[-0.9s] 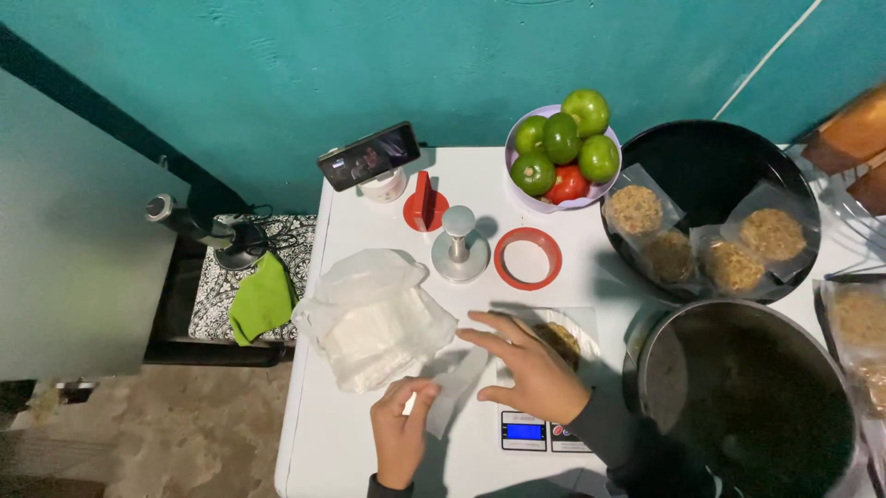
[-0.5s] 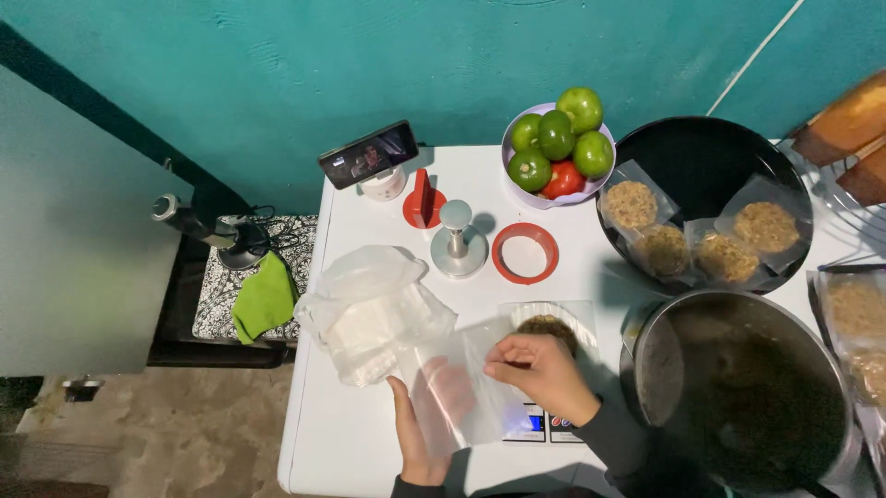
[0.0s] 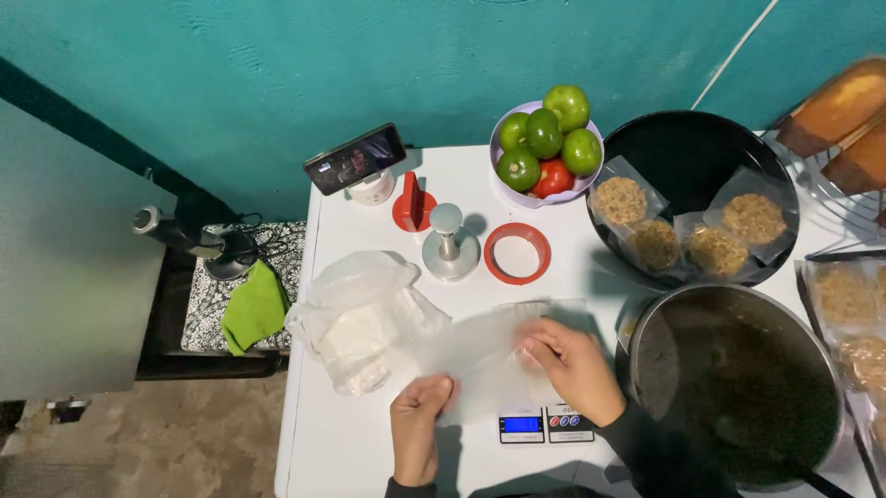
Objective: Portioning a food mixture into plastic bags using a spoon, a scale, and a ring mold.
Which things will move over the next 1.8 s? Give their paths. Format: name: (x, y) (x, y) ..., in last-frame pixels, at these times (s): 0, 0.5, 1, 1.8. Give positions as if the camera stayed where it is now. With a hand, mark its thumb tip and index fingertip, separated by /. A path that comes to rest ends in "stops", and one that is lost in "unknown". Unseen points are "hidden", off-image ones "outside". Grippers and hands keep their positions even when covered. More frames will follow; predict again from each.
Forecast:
clear plastic sheet: (485, 362) (539, 328) (536, 338) (534, 337)
left hand: (443, 382)/(449, 379) (380, 331)/(322, 312) (502, 350)/(485, 337) (513, 349)/(490, 316)
right hand: (528, 344)/(521, 332) (585, 303)/(578, 302) (569, 328)/(575, 318) (574, 347)/(583, 316)

